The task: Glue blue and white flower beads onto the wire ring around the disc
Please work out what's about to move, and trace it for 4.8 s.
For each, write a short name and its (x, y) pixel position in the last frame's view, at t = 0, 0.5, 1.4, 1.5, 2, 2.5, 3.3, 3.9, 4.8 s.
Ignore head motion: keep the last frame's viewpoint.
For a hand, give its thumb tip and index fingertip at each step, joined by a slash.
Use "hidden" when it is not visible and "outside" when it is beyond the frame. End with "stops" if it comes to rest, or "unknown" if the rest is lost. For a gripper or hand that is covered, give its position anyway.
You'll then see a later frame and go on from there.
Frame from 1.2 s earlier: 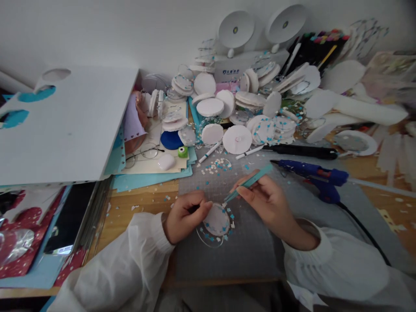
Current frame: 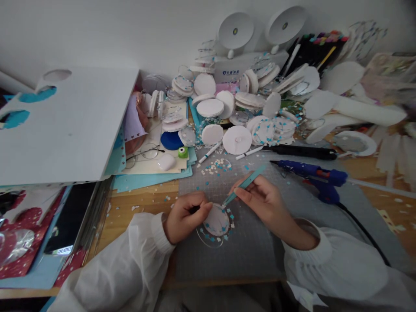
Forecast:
teal tweezers: (245, 185) (245, 185) (261, 174) (262, 178) (252, 179) (250, 180) (246, 176) (242, 179) (251, 179)
white disc with beaded wire ring: (216, 222) (215, 223) (215, 222) (214, 223) (215, 224) (216, 227) (216, 224) (219, 231) (219, 231)
left hand: (212, 204)/(199, 218) (213, 204)/(199, 219) (212, 203)/(197, 219) (211, 203)/(197, 219) (212, 204)/(198, 220) (213, 209)/(203, 223) (207, 202)/(209, 208) (213, 210)/(216, 223) (209, 201)/(213, 211)
right hand: (235, 189)/(236, 190) (236, 189)/(236, 190) (249, 178)/(255, 174) (249, 179)/(257, 177) (239, 179)/(246, 183) (235, 178)/(241, 178) (233, 177)/(243, 178) (230, 177)/(236, 180) (241, 178)/(250, 183)

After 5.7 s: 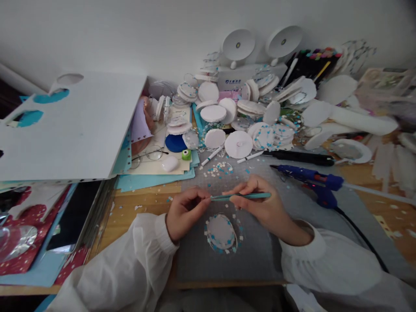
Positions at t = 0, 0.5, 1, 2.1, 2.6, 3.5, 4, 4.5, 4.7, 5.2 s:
teal tweezers: (240, 197) (242, 195) (244, 193) (203, 226) (194, 225) (198, 231) stops
blue hot glue gun: (313, 179) (313, 179) (313, 179) (313, 179) (313, 179) (260, 180) (259, 180) (259, 182) stops
small blue flower bead: (211, 198) (213, 199) (215, 197) (196, 189) (204, 187) (212, 194) stops
left hand: (213, 200)/(210, 205) (213, 202)/(212, 207) (213, 202)/(214, 206) (201, 191)/(200, 212) (203, 193)/(200, 218) (213, 201)/(204, 227) stops
right hand: (233, 198)/(247, 197) (234, 197)/(247, 195) (237, 194)/(248, 194) (219, 243)/(207, 243) (323, 202)/(337, 193) (250, 191)/(266, 192) (251, 192)/(264, 193) (255, 191)/(270, 197) stops

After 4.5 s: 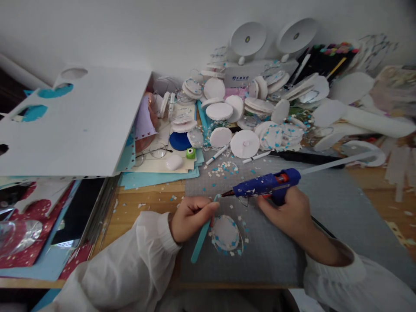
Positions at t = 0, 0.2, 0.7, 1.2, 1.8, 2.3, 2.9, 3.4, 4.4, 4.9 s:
blue hot glue gun: (266, 184) (267, 184) (267, 185) (266, 185) (265, 186) (266, 186) (265, 186) (267, 185) (296, 177) (314, 172)
left hand: (220, 203)/(209, 229) (220, 203)/(210, 229) (220, 204)/(209, 228) (221, 204)/(209, 228) (221, 205)/(209, 230) (220, 204)/(209, 229) (220, 204)/(209, 229) (220, 205)/(209, 230) (214, 200)/(210, 228) (212, 199)/(212, 224)

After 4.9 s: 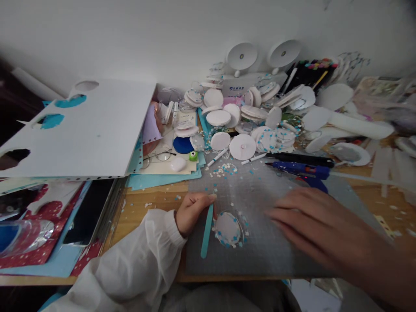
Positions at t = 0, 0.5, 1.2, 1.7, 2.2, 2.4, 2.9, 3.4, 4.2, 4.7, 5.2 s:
teal tweezers: (209, 225) (207, 220) (274, 174) (263, 185) (254, 187) (251, 187) (251, 187) (249, 186) (247, 185) (247, 187) (260, 174)
small blue flower bead: (215, 191) (226, 188) (242, 183) (236, 200) (234, 206) (234, 206) (234, 205) (231, 203) (232, 207) (232, 208) hidden
right hand: (284, 225)/(269, 217) (210, 216)/(206, 214) (259, 180)/(265, 178) (253, 190)/(255, 190) (246, 192)/(248, 192) (245, 190)/(248, 191) (244, 189)/(247, 191) (244, 188)/(245, 189) (241, 188)/(245, 190) (240, 188)/(244, 190) (254, 177)/(256, 175)

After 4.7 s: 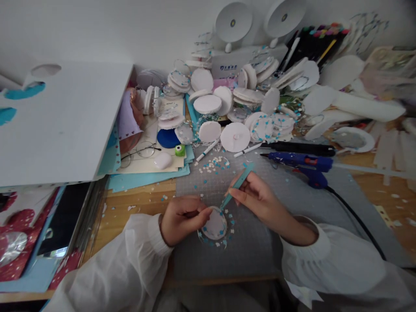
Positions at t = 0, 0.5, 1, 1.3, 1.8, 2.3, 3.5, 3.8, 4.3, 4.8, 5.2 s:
teal tweezers: (237, 186) (252, 171) (245, 194) (256, 185) (244, 195) (241, 192) (246, 183) (246, 181) (249, 177) (243, 188) (245, 191)
small white flower bead: hidden hidden (226, 200) (226, 191) (212, 204) (211, 207) (210, 197) (210, 194) (210, 194) (206, 197) (208, 200)
left hand: (214, 210)/(209, 225) (213, 209)/(207, 224) (214, 214)/(209, 228) (207, 203)/(212, 218) (211, 208)/(215, 209) (212, 210)/(215, 213) (208, 200)/(214, 199) (210, 198)/(214, 198) (209, 195)/(210, 200) (207, 198)/(211, 202) (209, 201)/(212, 205)
right hand: (230, 189)/(235, 190) (245, 175)/(249, 171) (234, 200)/(235, 200) (240, 192)/(246, 191) (233, 202)/(238, 199) (232, 197)/(240, 194) (236, 187)/(243, 185) (238, 185)/(244, 183) (241, 181)/(246, 178) (235, 191)/(242, 188) (237, 195)/(244, 190)

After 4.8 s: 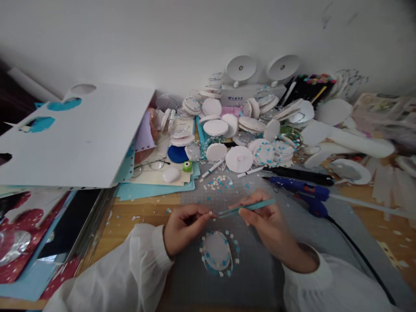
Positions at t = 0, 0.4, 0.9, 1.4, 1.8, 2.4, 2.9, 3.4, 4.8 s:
teal tweezers: (247, 208) (248, 211) (242, 212) (247, 204) (206, 254) (187, 237) (191, 243) (193, 242) (197, 243)
blue hot glue gun: (304, 188) (304, 188) (304, 188) (304, 188) (304, 188) (304, 188) (297, 182) (321, 182) (248, 190)
small white flower bead: (211, 213) (213, 216) (212, 217) (218, 207) (202, 205) (195, 197) (202, 204) (204, 204) (209, 209)
left hand: (212, 214)/(215, 219) (213, 217)/(216, 222) (213, 219)/(215, 224) (213, 217)/(216, 221) (202, 215)/(192, 235) (195, 211)/(194, 224) (204, 219)/(199, 232) (205, 219)/(199, 234) (208, 224)/(204, 238)
right hand: (239, 210)/(245, 207) (241, 213)/(247, 210) (234, 216)/(241, 212) (239, 206)/(245, 207) (206, 251)/(205, 248) (298, 227)/(298, 226) (292, 199)/(302, 198) (287, 189)/(309, 192) (246, 201)/(255, 192)

